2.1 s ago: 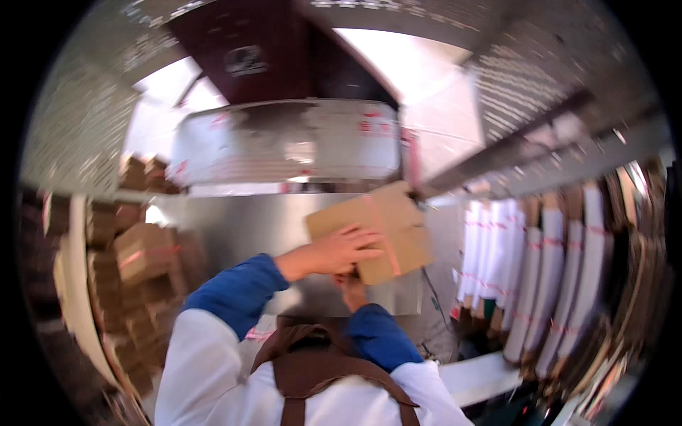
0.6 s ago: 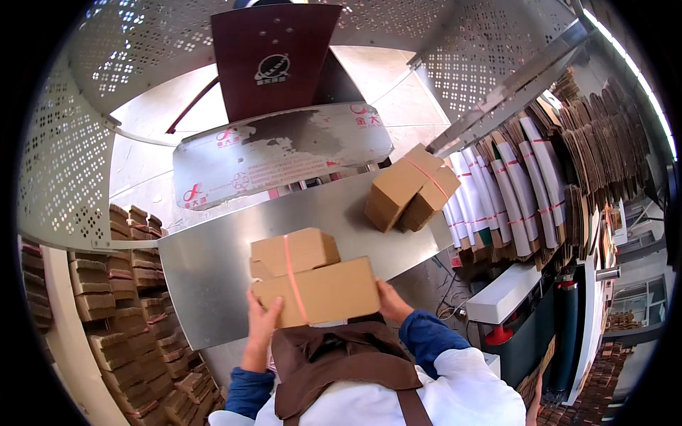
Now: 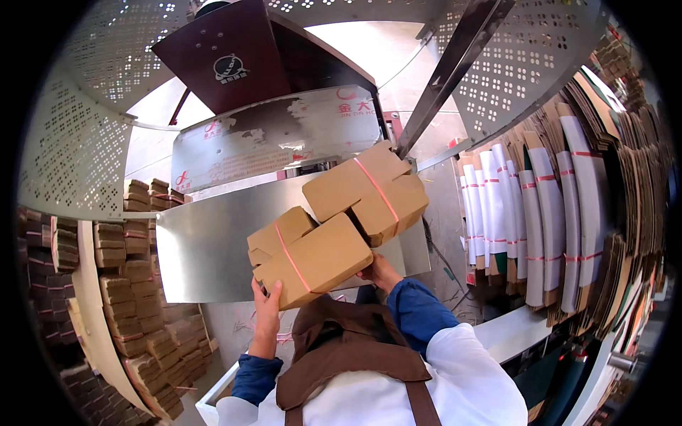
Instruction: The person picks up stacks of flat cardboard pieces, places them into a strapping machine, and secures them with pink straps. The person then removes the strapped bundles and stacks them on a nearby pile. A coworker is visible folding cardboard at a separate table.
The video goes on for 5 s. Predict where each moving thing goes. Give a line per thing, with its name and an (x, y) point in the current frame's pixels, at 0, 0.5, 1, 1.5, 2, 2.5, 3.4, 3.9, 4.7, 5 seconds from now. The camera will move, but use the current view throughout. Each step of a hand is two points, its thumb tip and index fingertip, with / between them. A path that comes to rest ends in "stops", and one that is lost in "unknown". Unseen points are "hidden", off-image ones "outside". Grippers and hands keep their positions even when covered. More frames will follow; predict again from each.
strapped bundle of flat cardboard: (369, 194) (369, 194) (335, 161) (344, 146) (340, 157) (353, 142) (351, 133) (350, 133) (353, 133) (356, 135)
strapped bundle of flat cardboard: (307, 256) (300, 224) (268, 186) (278, 155) (272, 153) (262, 131) (251, 146) stops
left hand: (278, 283)/(261, 270) (286, 272)/(272, 264) (252, 240)/(238, 230) (250, 203)/(240, 193) (252, 200)/(242, 189) (252, 189)/(245, 181) (252, 181)/(256, 185) (255, 182)/(258, 188) (255, 180)/(258, 185) (255, 179)/(259, 183)
right hand: (370, 248)/(356, 255) (439, 210)/(437, 211) (379, 183)/(383, 178) (388, 182)/(399, 172) (360, 109)/(381, 112) (335, 185)/(323, 171) (338, 182)/(325, 168) (342, 187)/(328, 172) stops

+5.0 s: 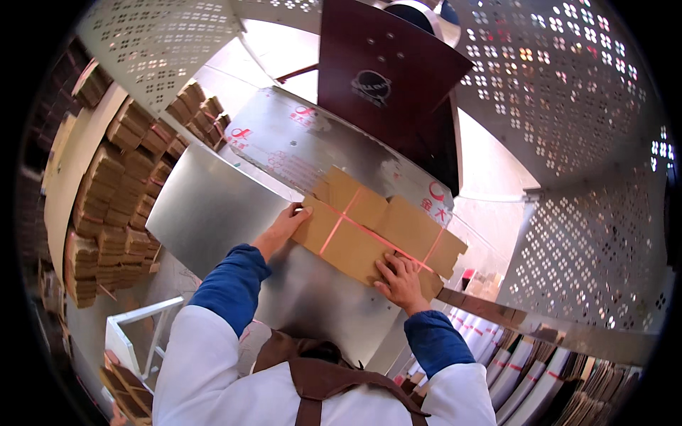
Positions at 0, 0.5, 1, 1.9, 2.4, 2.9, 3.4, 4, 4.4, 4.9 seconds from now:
strapped bundle of flat cardboard: (421, 245) (415, 243) (400, 231) (209, 161) (172, 189) stops
strapped bundle of flat cardboard: (343, 224) (344, 222) (303, 240) (151, 248) (144, 247) stops
thick stack of flat cardboard pieces: (128, 391) (128, 391) (128, 391) (128, 391) (128, 391) outside outside (150, 394) (249, 364) (282, 326)
left hand: (310, 209)/(308, 208) (302, 203)/(300, 200) (272, 234)/(274, 221) (163, 265)/(162, 268) (180, 407)/(184, 419) (190, 419)/outside (185, 422)/outside (186, 404)/(170, 394) (210, 375)/(207, 347) (263, 299)/(265, 298)
right hand: (377, 285)/(379, 265) (432, 249)/(459, 241) (424, 236)/(444, 231) (215, 141)/(223, 124) (105, 287)/(99, 273) (113, 368)/(108, 360) (140, 399)/(139, 395) (169, 349)/(170, 335) (294, 331)/(301, 337) (341, 304)/(340, 321)

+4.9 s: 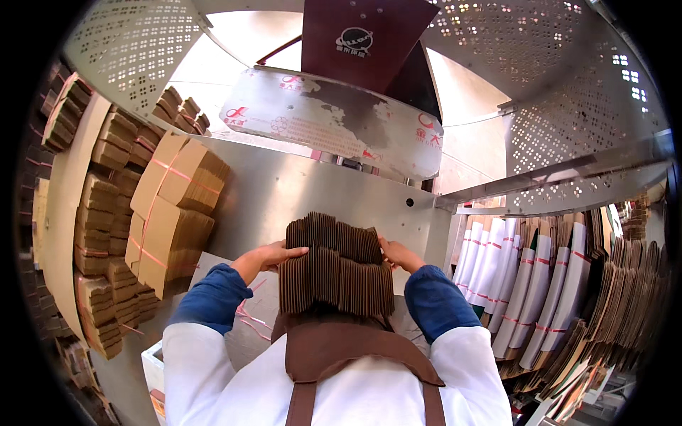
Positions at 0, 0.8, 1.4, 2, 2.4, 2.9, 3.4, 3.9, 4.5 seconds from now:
thick stack of flat cardboard pieces: (336, 266) (354, 205) (353, 207) (401, 218) (428, 223) (411, 225) (422, 226) (412, 247) (434, 226)
left hand: (306, 249)/(305, 252) (321, 242)/(308, 196) (327, 240)/(314, 196) (394, 250)/(396, 204) (418, 258)/(428, 217) (414, 248)/(412, 226) (410, 269)/(413, 250) (387, 286)/(387, 276) (420, 262)/(427, 240)
right hand: (378, 233)/(380, 255) (394, 215)/(396, 204) (390, 218)/(393, 208) (427, 234)/(414, 233) (440, 228)/(452, 212) (390, 136)/(396, 120) (394, 123)/(392, 122) (401, 130)/(402, 122) (456, 231)/(453, 234)

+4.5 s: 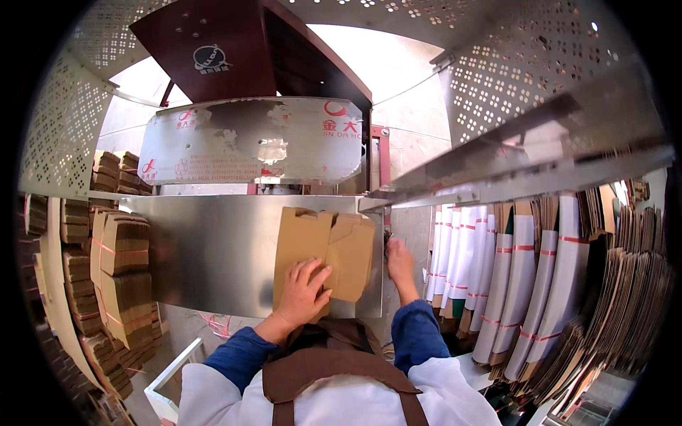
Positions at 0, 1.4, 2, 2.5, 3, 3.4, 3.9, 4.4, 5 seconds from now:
thick stack of flat cardboard pieces: (325, 258) (331, 219) (330, 207) (333, 189) (333, 186) stops
left hand: (330, 294)/(330, 270) (307, 250)/(289, 215) (304, 236)/(285, 202) (306, 219)/(287, 191) (306, 220)/(289, 191) (310, 220)/(293, 190) stops
right hand: (390, 239)/(391, 242) (379, 240)/(381, 230) (352, 243)/(357, 245) (355, 226)/(360, 226) (354, 227)/(360, 227) stops

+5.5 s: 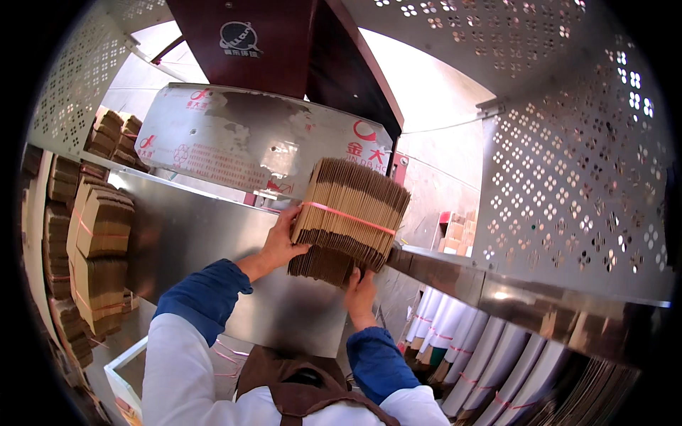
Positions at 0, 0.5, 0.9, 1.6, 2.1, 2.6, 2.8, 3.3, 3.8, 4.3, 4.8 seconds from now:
thick stack of flat cardboard pieces: (350, 217) (324, 278) (291, 329) (291, 298) (243, 261) (151, 230) (151, 230) hidden hidden hidden hidden
left hand: (308, 246)/(300, 208) (293, 304)/(277, 250) (264, 317)/(265, 276) (258, 330)/(248, 268) (217, 306)/(196, 286) (204, 371)/(200, 368) (215, 387)/(216, 387) (221, 394)/(227, 393) (262, 380)/(266, 380) (232, 415)/(237, 418) outside
right hand: (356, 270)/(361, 267) (331, 318)/(366, 281) (333, 325)/(351, 289) (342, 307)/(352, 283) (280, 262)/(292, 240) (209, 205)/(211, 205) (215, 272)/(220, 268) (161, 321)/(166, 315) (159, 333)/(162, 328) (163, 336)/(168, 330) (123, 363)/(117, 358)

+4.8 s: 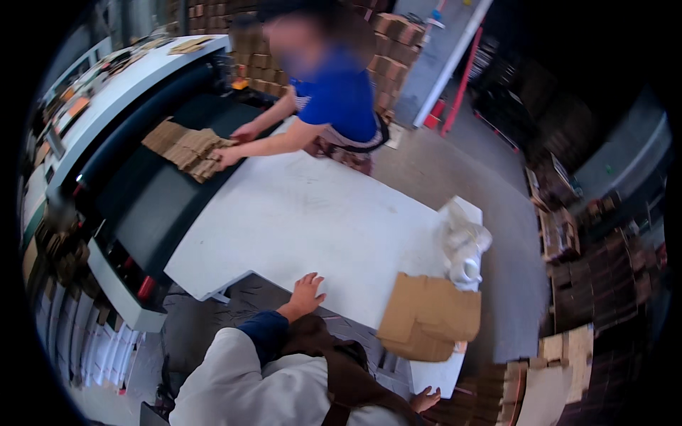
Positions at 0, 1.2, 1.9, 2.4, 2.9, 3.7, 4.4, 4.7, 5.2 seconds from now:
thinner stack of flat cardboard pieces: (428, 316) (428, 316) (429, 314) (416, 301) (417, 293) (426, 298) (427, 294) stops
left hand: (324, 297)/(321, 280) (305, 292)/(305, 272) (410, 312)/(402, 291) (391, 300)/(383, 279) (404, 274)/(402, 254) (414, 270)/(417, 273) (412, 247)/(413, 249) (400, 315)/(400, 283) (409, 317)/(408, 278)
right hand: (430, 388)/(437, 390) (447, 372)/(447, 371) (471, 332)/(469, 329) (432, 314)/(437, 306) (430, 316)/(435, 304) (427, 323)/(432, 314) (429, 324)/(435, 313) (432, 315)/(437, 304) (435, 311)/(437, 302)

